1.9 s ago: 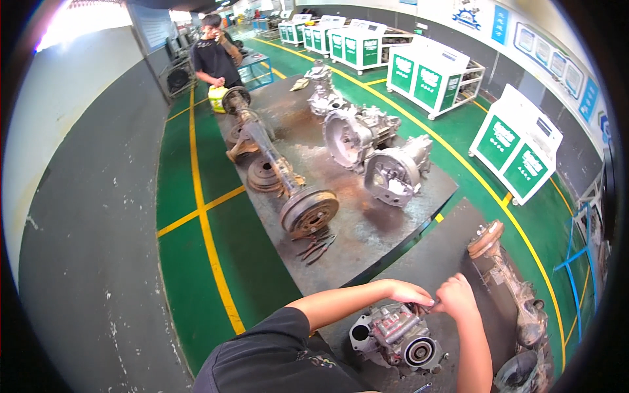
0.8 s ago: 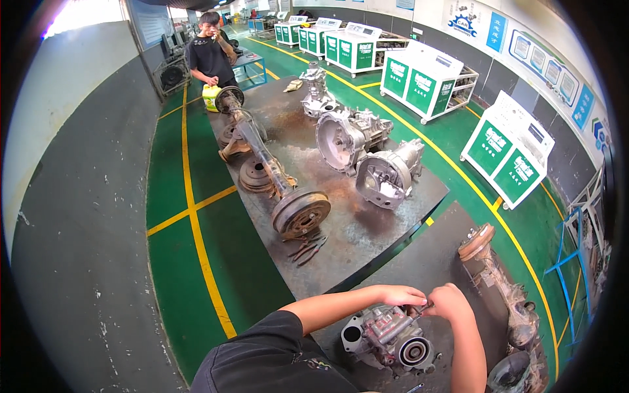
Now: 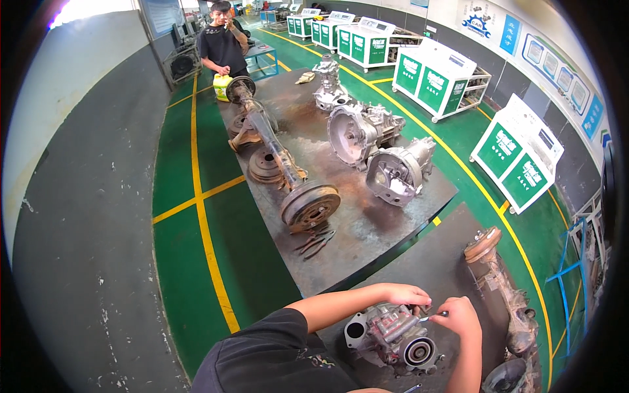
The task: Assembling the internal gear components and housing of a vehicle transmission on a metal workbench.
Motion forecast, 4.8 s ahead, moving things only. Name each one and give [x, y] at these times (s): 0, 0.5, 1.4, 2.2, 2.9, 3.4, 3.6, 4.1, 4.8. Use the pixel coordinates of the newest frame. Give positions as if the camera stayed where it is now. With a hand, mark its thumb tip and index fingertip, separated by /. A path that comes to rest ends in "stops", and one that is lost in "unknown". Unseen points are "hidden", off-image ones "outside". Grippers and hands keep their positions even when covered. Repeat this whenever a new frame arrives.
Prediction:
silver ratcheting combination wrench: [435, 315] [430, 300] [433, 292] [433, 312] [429, 295] [432, 314] [432, 301] [439, 307] [436, 309]
right hand: [433, 320]/[441, 313] [432, 306]/[434, 296] [435, 296]/[432, 289] [429, 319]/[441, 313] [430, 299]/[432, 292] [427, 321]/[440, 318] [431, 306]/[437, 299] [443, 310]/[452, 304] [432, 317]/[445, 309]

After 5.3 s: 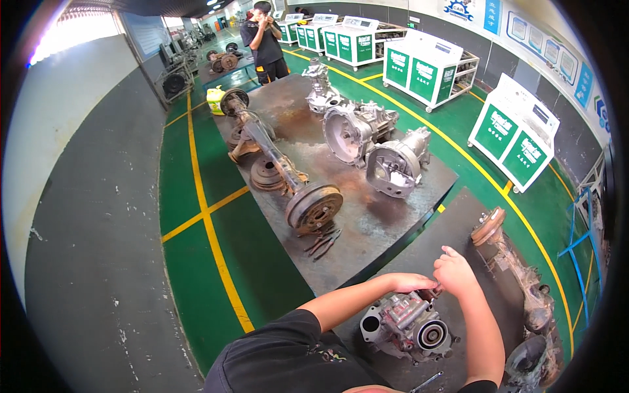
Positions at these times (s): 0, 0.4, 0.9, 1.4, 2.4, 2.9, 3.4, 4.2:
silver ratcheting combination wrench: [436, 289] [442, 300] [434, 287] [435, 292] [442, 297] [436, 311] [434, 282] [424, 297]
right hand: [439, 286]/[442, 277] [439, 305]/[452, 300] [433, 281]/[435, 278] [437, 300]/[453, 292] [442, 298]/[453, 292] [432, 315]/[450, 317] [434, 284]/[445, 273] [432, 286]/[435, 283]

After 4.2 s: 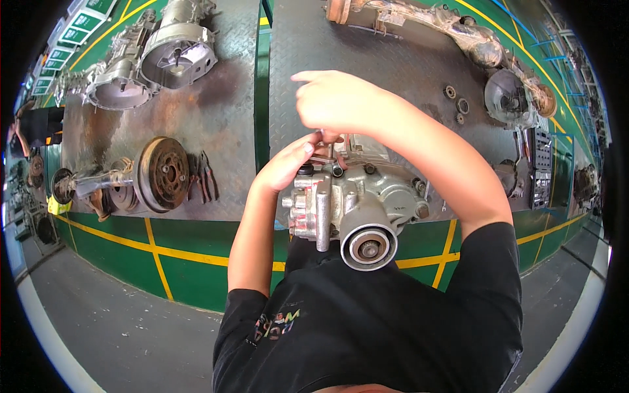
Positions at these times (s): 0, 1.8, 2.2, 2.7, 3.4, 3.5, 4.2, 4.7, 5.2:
silver ratcheting combination wrench: [331, 149] [335, 152] [350, 126] [334, 145] [354, 158] [351, 156] [355, 152] [329, 151] [423, 146]
left hand: [315, 145]/[341, 139] [308, 143]/[338, 140] [310, 142]/[342, 135] [310, 143]/[340, 142] [311, 145]/[344, 145] [312, 144]/[345, 143] [308, 144]/[344, 140] [309, 147]/[336, 141] [340, 155]/[336, 149]
right hand: [328, 128]/[329, 122] [335, 137]/[341, 127] [358, 124]/[362, 105] [332, 130]/[326, 117] [366, 157]/[375, 143] [364, 150]/[370, 137] [364, 154]/[376, 141] [331, 138]/[326, 127] [427, 145]/[438, 145]

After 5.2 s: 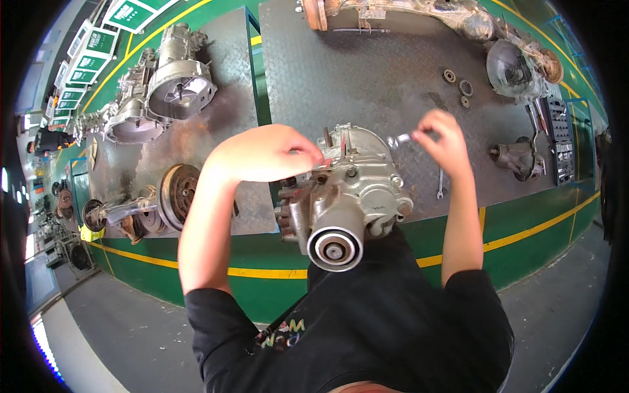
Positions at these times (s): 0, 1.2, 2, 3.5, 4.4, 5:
silver ratcheting combination wrench: [409, 138] [422, 214] [419, 210] [407, 200] stops
left hand: [312, 164]/[314, 158] [287, 166]/[295, 164] [289, 167]/[298, 166] [294, 171]/[301, 162] [302, 167]/[298, 164] [307, 166]/[305, 159]
right hand: [412, 135]/[424, 133] [425, 213]/[424, 215] [423, 210]/[421, 217] [412, 199]/[414, 211] [411, 200]/[408, 205] [410, 205]/[409, 210]

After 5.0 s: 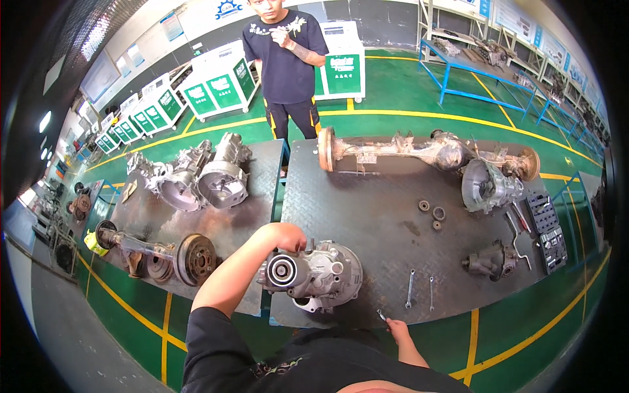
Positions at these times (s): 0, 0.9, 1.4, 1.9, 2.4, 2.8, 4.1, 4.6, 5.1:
silver ratcheting combination wrench: [384, 318] [385, 319] [392, 315] [390, 318] [387, 316] [391, 317] [383, 303] [389, 302] [387, 307]
left hand: [295, 255]/[295, 252] [298, 253]/[299, 251] [303, 249]/[300, 249] [305, 249]/[306, 250] [302, 251]/[301, 248] [308, 247]/[309, 245] [301, 247]/[300, 246] [298, 249]/[298, 243] [292, 253]/[288, 249]
right hand: [387, 320]/[385, 326] [388, 319]/[387, 326] [395, 316]/[398, 324] [391, 320]/[394, 326] [390, 318]/[390, 323] [393, 320]/[394, 325] [389, 307]/[390, 306] [389, 307]/[392, 306] [383, 297]/[386, 296]

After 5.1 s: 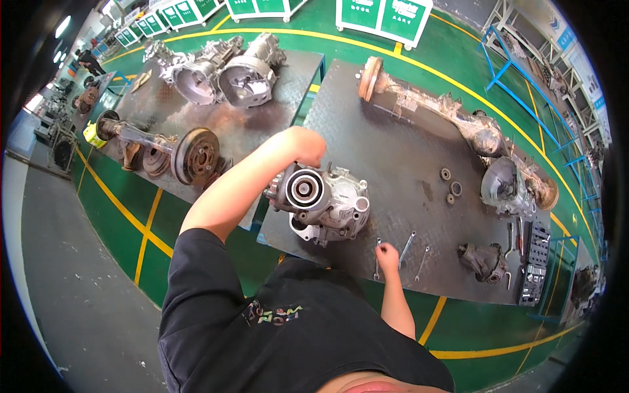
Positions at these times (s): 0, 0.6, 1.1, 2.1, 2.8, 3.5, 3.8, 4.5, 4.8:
silver ratcheting combination wrench: [377, 259] [367, 224] hidden hidden hidden hidden hidden hidden hidden
left hand: [308, 173]/[304, 166] [281, 190]/[281, 173] [286, 195]/[283, 179] [273, 188]/[276, 176] [291, 189]/[285, 172] [283, 189]/[282, 181] [280, 189]/[281, 183] stops
right hand: [377, 247]/[379, 247] [324, 173]/[327, 178] [325, 184]/[333, 179] [335, 185]/[335, 181] [333, 185]/[333, 181] [323, 183]/[331, 183] [320, 169]/[327, 168] [320, 184]/[320, 182] [320, 185]/[320, 182]

